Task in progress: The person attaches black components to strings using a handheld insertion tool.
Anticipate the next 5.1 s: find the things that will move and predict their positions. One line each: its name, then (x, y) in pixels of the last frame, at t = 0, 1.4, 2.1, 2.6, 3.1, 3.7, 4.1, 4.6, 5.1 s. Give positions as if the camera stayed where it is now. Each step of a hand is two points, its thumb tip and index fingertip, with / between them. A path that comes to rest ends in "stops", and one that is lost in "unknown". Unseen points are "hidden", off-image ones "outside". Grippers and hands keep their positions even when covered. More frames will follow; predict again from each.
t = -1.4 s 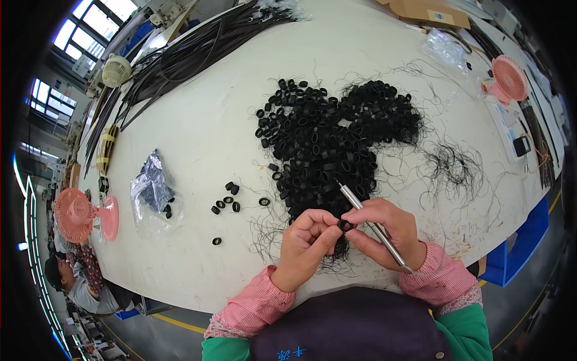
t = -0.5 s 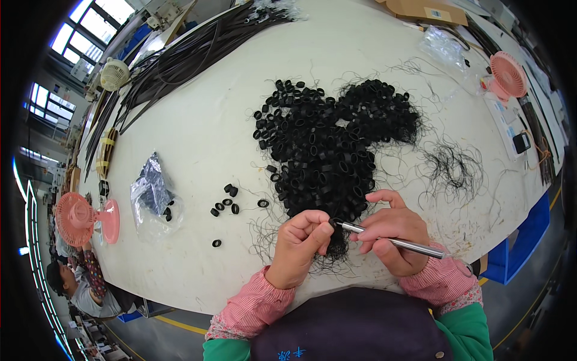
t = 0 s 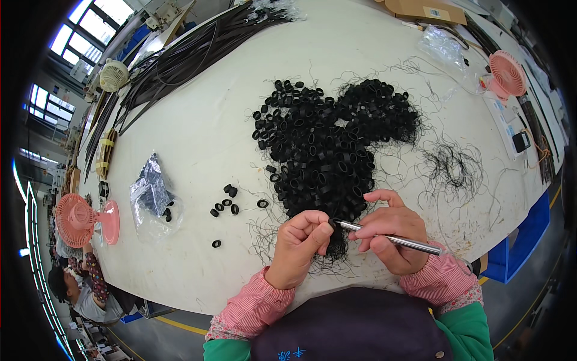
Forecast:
silver pen-shaped tool: (389, 238) (366, 229) (388, 207) (397, 228) (386, 233) (392, 230) (363, 233) (376, 217) (379, 217)
small black loop: (333, 223) (341, 227) (327, 215) (326, 218) (326, 219) (324, 221) (340, 237) (280, 240) (226, 239)
left hand: (329, 226)/(330, 222) (338, 225)/(338, 216) (324, 216)/(327, 215) (323, 220)/(324, 216) (323, 222)/(324, 219) (323, 225)/(324, 220) (342, 246)/(336, 236) (271, 212)/(275, 199) (333, 229)/(334, 216)
right hand: (368, 243)/(364, 237) (350, 231)/(350, 222) (376, 211)/(371, 191) (385, 229)/(374, 228) (372, 236)/(362, 236) (374, 237)/(365, 231) (348, 240)/(346, 230) (362, 222)/(359, 211) (363, 221)/(363, 209)

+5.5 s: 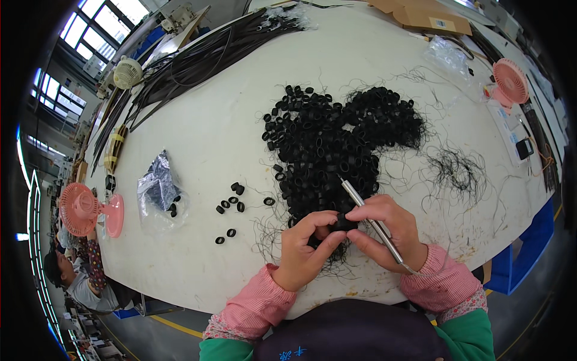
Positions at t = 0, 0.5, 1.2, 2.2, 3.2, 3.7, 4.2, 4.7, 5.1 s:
silver pen-shaped tool: (372, 221) (382, 222) (377, 217) (377, 226) (401, 207) (396, 214) (392, 213) (376, 228) (370, 228)
small black loop: (343, 224) (346, 223) (340, 229) (351, 233) (342, 237) (343, 238) (344, 236) (352, 234) (344, 236)
right hand: (355, 233)/(356, 214) (368, 226)/(366, 213) (363, 220)/(362, 207) (358, 236)/(358, 222) (399, 207)/(377, 209) (392, 212)/(373, 224) (373, 224)/(368, 213) (361, 234)/(359, 223) (356, 240)/(354, 226)

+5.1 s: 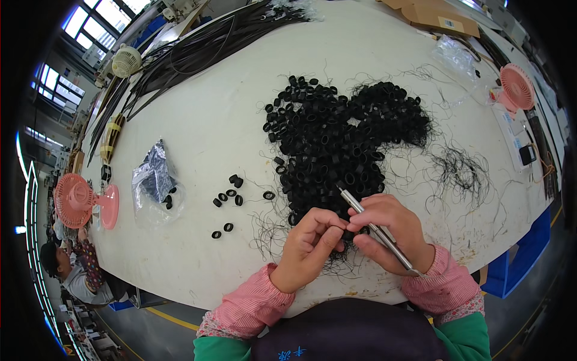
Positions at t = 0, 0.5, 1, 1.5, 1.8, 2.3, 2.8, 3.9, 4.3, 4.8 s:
silver pen-shaped tool: (376, 228) (404, 212) (402, 211) (378, 224) (397, 205) (387, 217) (384, 216) (400, 230) (400, 230) (392, 241)
small black loop: (348, 235) (344, 236) (345, 237) (356, 232) (367, 217) (354, 226) (354, 232) (332, 219) stops
left hand: (340, 231)/(344, 224) (337, 230)/(339, 223) (337, 230)/(339, 223) (339, 234)/(341, 226) (343, 233)/(347, 219) (343, 237)/(340, 230) (347, 240)/(342, 223) (327, 222)/(325, 217) stops
right hand: (360, 239)/(360, 226) (397, 212)/(379, 220) (396, 212)/(377, 219) (361, 238)/(360, 215) (373, 227)/(381, 193) (362, 235)/(369, 209) (366, 238)/(368, 207) (390, 233)/(377, 230) (390, 233)/(376, 231) (372, 247)/(367, 238)

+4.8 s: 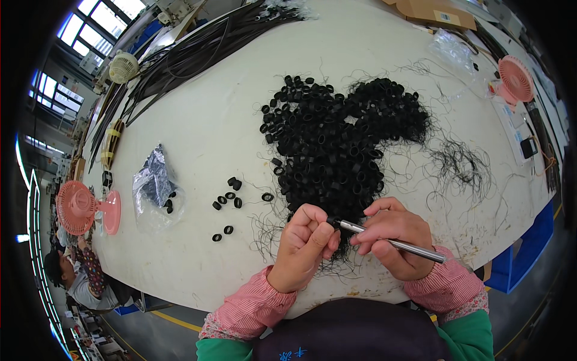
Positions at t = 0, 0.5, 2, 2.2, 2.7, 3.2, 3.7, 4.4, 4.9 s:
silver pen-shaped tool: (391, 241) (395, 243) (372, 231) (377, 228) (389, 207) (384, 218) (381, 227) (413, 209) (405, 216)
small black loop: (333, 221) (332, 221) (255, 200) stops
small black loop: hidden hidden (345, 233) (351, 235) (344, 233) (355, 224) (354, 237) (340, 236) (343, 239)
left hand: (327, 224)/(325, 219) (327, 226)/(326, 220) (341, 234)/(341, 226) (343, 236)/(345, 229) (339, 236)/(342, 229) (334, 229)/(339, 218) (342, 243)/(347, 232) (332, 230)/(333, 225) (335, 232)/(338, 225)
right hand: (371, 248)/(365, 239) (374, 250)/(369, 240) (357, 240)/(356, 226) (359, 239)/(359, 225) (370, 215)/(373, 200) (365, 233)/(365, 214) (364, 241)/(365, 228) (406, 212)/(385, 202) (397, 218)/(377, 227)

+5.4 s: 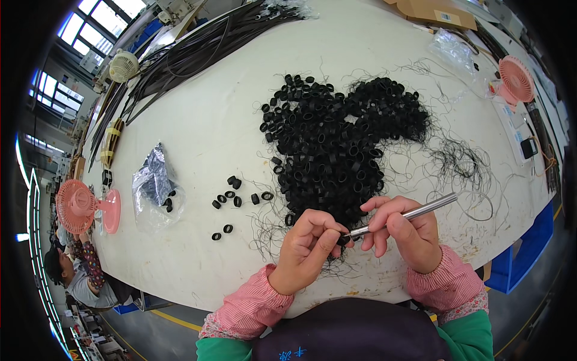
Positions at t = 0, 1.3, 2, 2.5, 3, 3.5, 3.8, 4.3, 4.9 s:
silver pen-shaped tool: hidden (379, 232) (407, 214) (401, 216) (402, 216) (401, 216) (370, 234) (382, 226) (383, 216)
small black loop: (343, 239) (352, 233) (339, 237) (342, 239) (342, 238) (341, 238) (345, 235) (346, 230) (339, 224)
left hand: (335, 233)/(338, 226) (344, 239)/(347, 227) (332, 228)/(333, 223) (334, 232)/(333, 224) (333, 231)/(334, 224) (334, 232)/(333, 224) (334, 230)/(336, 220) (347, 239)/(347, 235) (338, 231)/(334, 225)

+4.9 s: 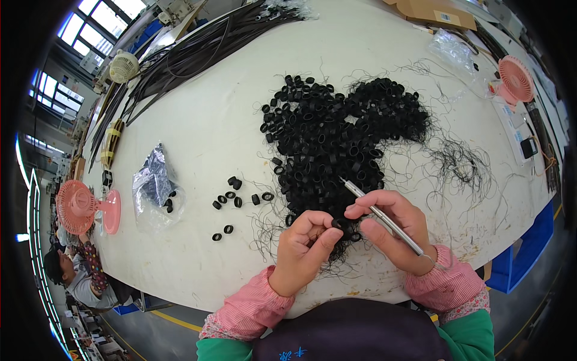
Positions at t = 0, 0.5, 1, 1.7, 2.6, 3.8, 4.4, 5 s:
silver pen-shaped tool: (383, 217) (408, 217) (380, 220) (379, 233) (405, 217) (376, 227) (390, 216) (374, 228)
small black loop: (340, 225) (341, 226) (347, 230) (351, 238) (340, 225) hidden (259, 216) (259, 216)
left hand: (338, 231)/(335, 226) (339, 231)/(335, 227) (341, 235)/(338, 229) (345, 246)/(353, 225) (337, 229)/(335, 228) (323, 227)/(314, 224) (347, 243)/(357, 233) (344, 243)/(347, 240)
right hand: (366, 227)/(364, 205) (394, 220)/(380, 224) (363, 235)/(364, 213) (356, 248)/(358, 227) (394, 219)/(378, 224) (360, 234)/(358, 222) (375, 216)/(370, 208) (357, 238)/(355, 221)

